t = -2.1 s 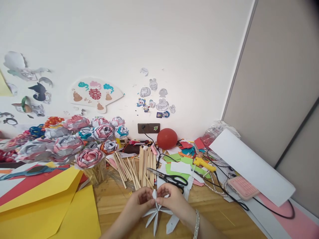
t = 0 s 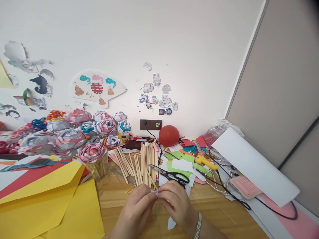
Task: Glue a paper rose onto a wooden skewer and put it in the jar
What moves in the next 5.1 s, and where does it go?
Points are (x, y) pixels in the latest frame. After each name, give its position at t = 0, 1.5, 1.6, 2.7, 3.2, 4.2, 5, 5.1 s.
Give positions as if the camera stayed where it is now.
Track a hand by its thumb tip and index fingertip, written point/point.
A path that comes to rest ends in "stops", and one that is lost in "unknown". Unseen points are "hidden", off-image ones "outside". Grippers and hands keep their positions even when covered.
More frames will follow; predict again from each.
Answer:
white paper rose: (157, 195) (157, 214) (156, 213) (156, 209) (155, 207) (153, 211) (159, 195) (158, 194)
left hand: (152, 199)/(159, 198) (158, 202)/(154, 203) (158, 201)/(153, 203) (157, 201)/(153, 207) (153, 202)/(154, 202) (156, 192)/(151, 197) (154, 190)/(155, 183) (154, 193)/(158, 185)
right hand: (162, 199)/(156, 198) (160, 202)/(160, 200) (160, 201)/(160, 200) (161, 202)/(157, 201) (163, 202)/(157, 202) (154, 205)/(151, 208) (161, 189)/(162, 183) (161, 191)/(160, 185)

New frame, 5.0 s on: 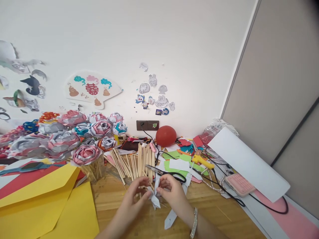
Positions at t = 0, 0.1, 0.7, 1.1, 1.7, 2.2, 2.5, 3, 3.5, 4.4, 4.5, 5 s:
white paper rose: (155, 195) (154, 195) (155, 191) (154, 195) (153, 211) (154, 212) (153, 212) (151, 213) (148, 212) stops
left hand: (150, 191)/(152, 184) (150, 193)/(154, 185) (148, 196)/(153, 196) (149, 195)/(152, 195) (154, 199)/(148, 203) (152, 204)/(151, 206) (152, 199)/(149, 205) (150, 203)/(149, 202) (153, 195)/(148, 200) (153, 193)/(144, 198) stops
right hand: (157, 190)/(159, 183) (157, 192)/(156, 186) (158, 194)/(156, 191) (157, 195)/(154, 195) (155, 201)/(157, 195) (156, 200)/(156, 197) (154, 207)/(155, 199) (156, 203)/(152, 204) (154, 203)/(148, 207) (151, 204)/(147, 211) (150, 207)/(147, 214) (149, 207)/(147, 213)

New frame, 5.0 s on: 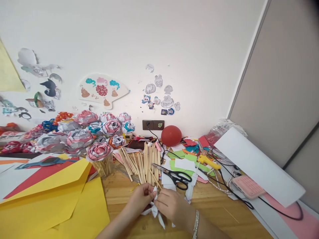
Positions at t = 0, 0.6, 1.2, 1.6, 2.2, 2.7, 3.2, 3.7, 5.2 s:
white paper rose: (154, 208) (160, 187) (163, 197) (162, 197) (161, 200) (161, 201) (163, 204) (163, 201) (157, 198)
left hand: (160, 192)/(152, 195) (154, 182)/(151, 186) (157, 190)/(160, 185) (157, 189)/(156, 191) (161, 193)/(158, 195) (162, 193)/(158, 196) (161, 195)/(161, 198) (159, 193)/(159, 198) (157, 181)/(155, 189)
right hand: (156, 203)/(154, 209) (166, 180)/(167, 182) (163, 191)/(162, 187) (163, 193)/(161, 187) (163, 195)/(162, 190) (162, 198)/(162, 193) (163, 200)/(165, 200) (163, 197)/(167, 198) (162, 202)/(158, 191)

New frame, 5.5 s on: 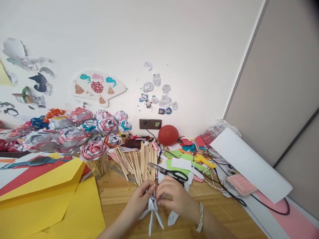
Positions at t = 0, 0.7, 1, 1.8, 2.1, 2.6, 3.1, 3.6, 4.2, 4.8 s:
white paper rose: (152, 204) (151, 201) (150, 203) (157, 195) (157, 195) (157, 199) (157, 202) (157, 204) stops
left hand: (158, 184)/(155, 193) (155, 183)/(153, 192) (157, 184)/(153, 193) (158, 190)/(157, 191) (157, 189)/(156, 189) (158, 191)/(156, 191) (159, 193)/(152, 194) (161, 197)/(155, 196) (161, 199)/(155, 199) (154, 198)/(153, 203)
right hand: (154, 204)/(157, 204) (153, 207)/(154, 198) (150, 210)/(154, 201) (160, 188)/(160, 188) (159, 189)/(160, 188) (160, 189)/(160, 187) (160, 193)/(161, 192) (160, 197)/(161, 195) (160, 200)/(160, 196) (160, 199)/(157, 197)

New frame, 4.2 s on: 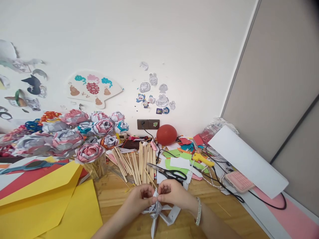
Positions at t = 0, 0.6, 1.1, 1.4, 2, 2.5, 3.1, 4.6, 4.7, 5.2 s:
white paper rose: (156, 206) (155, 205) (154, 205) (153, 204) (152, 201) (153, 182) (156, 176) (155, 198) stops
left hand: (160, 200)/(154, 199) (152, 198)/(151, 203) (155, 195)/(149, 198) (154, 191)/(148, 194) (153, 188)/(147, 193) (148, 179)/(143, 183) (149, 181)/(145, 189) (156, 188)/(154, 189) stops
right hand: (159, 200)/(159, 196) (159, 199)/(156, 197) (155, 196)/(153, 200) (155, 198)/(151, 206) (158, 202)/(148, 199) (172, 170)/(168, 177) (165, 180)/(160, 179) (163, 192)/(155, 185) (161, 191)/(155, 187) (154, 189)/(157, 187)

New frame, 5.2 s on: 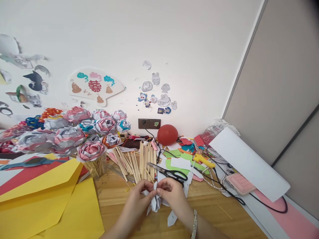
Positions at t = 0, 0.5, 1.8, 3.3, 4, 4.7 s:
white paper rose: (155, 200) (155, 201) (157, 204) (152, 207) (149, 199) (153, 181)
left hand: (157, 190)/(154, 191) (157, 191)/(154, 189) (155, 196)/(155, 197) (156, 190)/(151, 194) (152, 184)/(147, 186) (146, 176)/(145, 176)
right hand: (155, 189)/(158, 187) (155, 190)/(158, 187) (159, 193)/(157, 192) (156, 203)/(151, 206) (158, 202)/(148, 191) (158, 193)/(156, 189)

